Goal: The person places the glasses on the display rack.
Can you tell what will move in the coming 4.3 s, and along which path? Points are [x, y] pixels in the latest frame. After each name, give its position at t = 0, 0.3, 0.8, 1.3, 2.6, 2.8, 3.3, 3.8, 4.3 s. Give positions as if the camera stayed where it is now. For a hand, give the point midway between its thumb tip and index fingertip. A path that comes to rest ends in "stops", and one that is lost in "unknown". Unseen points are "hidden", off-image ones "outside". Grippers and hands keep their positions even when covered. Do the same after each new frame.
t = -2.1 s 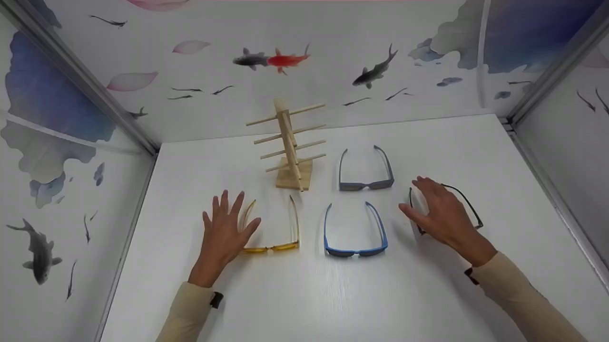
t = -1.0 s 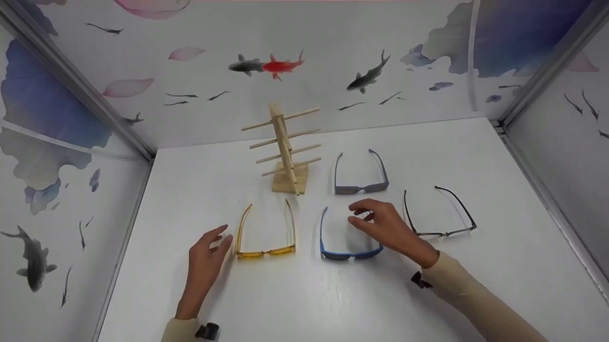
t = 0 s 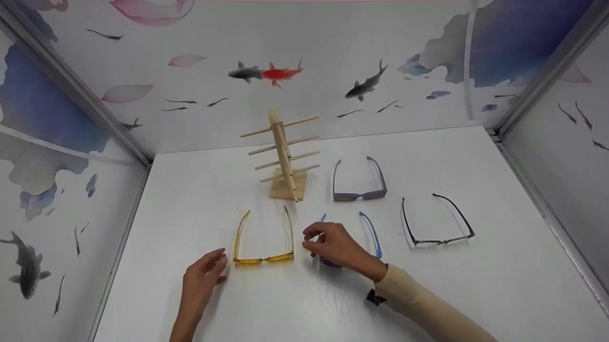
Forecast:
yellow glasses: [265, 259] [265, 259] [264, 260] [266, 262] [293, 253] [297, 248] [297, 234] [297, 221] [295, 214]
left hand: [231, 253] [233, 254] [238, 254] [241, 253] [268, 243] [271, 239] [272, 226] [272, 213] [270, 206]
right hand: [307, 240] [300, 241] [298, 242] [296, 241] [323, 229] [326, 225] [328, 213] [326, 202] [324, 195]

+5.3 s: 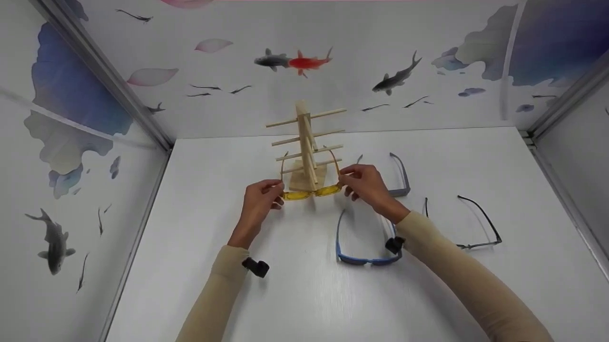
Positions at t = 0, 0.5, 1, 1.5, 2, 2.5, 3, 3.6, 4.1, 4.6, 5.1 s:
left hand: [289, 185] [290, 181] [292, 183] [292, 183] [291, 184] [289, 195] [291, 207] [306, 222] [320, 231] [336, 238] [342, 242]
right hand: [343, 177] [343, 174] [345, 174] [344, 175] [348, 173] [363, 185] [377, 200] [396, 216] [406, 228] [402, 240] [400, 244]

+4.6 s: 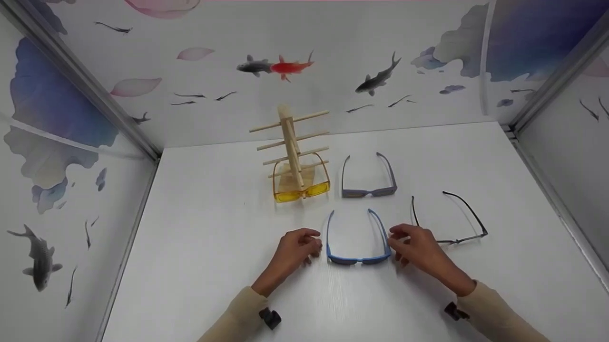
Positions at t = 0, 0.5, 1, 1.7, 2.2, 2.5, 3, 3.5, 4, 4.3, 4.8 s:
blue sunglasses: [359, 260] [359, 260] [361, 261] [358, 262] [348, 263] [341, 263] [331, 254] [322, 241] [317, 226] [313, 218] [310, 207]
left hand: [326, 239] [332, 243] [335, 242] [331, 243] [320, 246] [313, 246] [302, 240] [291, 228] [287, 213] [286, 205] [281, 196]
right hand: [392, 238] [390, 242] [388, 241] [388, 239] [378, 239] [370, 237] [358, 227] [350, 212] [346, 198] [343, 190] [339, 181]

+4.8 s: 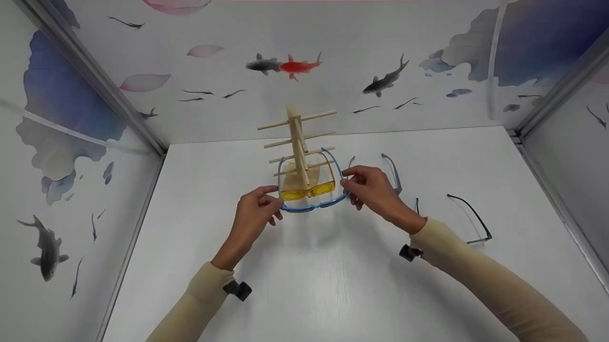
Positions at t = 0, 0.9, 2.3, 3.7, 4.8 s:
blue sunglasses: [315, 206] [309, 189] [306, 178] stops
left hand: [287, 194] [282, 178] [280, 170] [273, 181] [302, 210]
right hand: [344, 181] [338, 166] [333, 159] [351, 167] [401, 188]

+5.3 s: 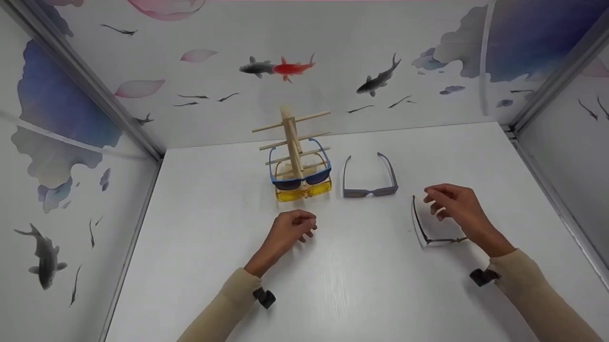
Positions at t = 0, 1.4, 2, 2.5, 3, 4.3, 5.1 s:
thin black-framed glasses: [457, 240] [457, 240] [457, 240] [456, 240] [456, 240] [450, 238] [434, 234]
left hand: [320, 220] [370, 225] [392, 227] [405, 229] [418, 233] [420, 226] [404, 221]
right hand: [428, 192] [484, 206] [483, 217] [481, 222] [481, 225] [481, 228] [464, 224]

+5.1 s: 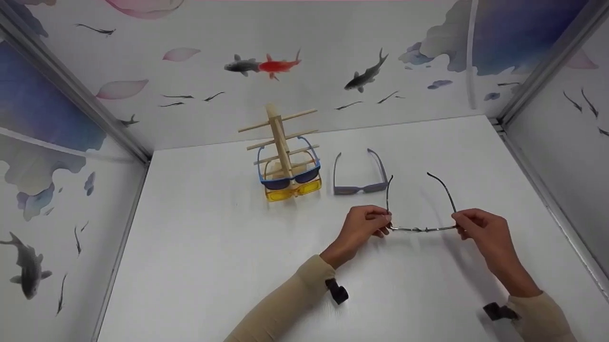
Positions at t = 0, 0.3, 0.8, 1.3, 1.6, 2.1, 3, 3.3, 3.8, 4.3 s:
thin black-framed glasses: [422, 230] [414, 228] [403, 224] [393, 222] [388, 221] [370, 221] [343, 220] [337, 217] [326, 214] [312, 209]
left hand: [394, 217] [388, 215] [376, 211] [366, 209] [360, 208] [343, 208] [312, 209] [306, 207] [294, 204] [280, 200]
right hand: [453, 219] [448, 215] [436, 212] [425, 209] [420, 206] [404, 205] [377, 201] [371, 198] [360, 194] [345, 187]

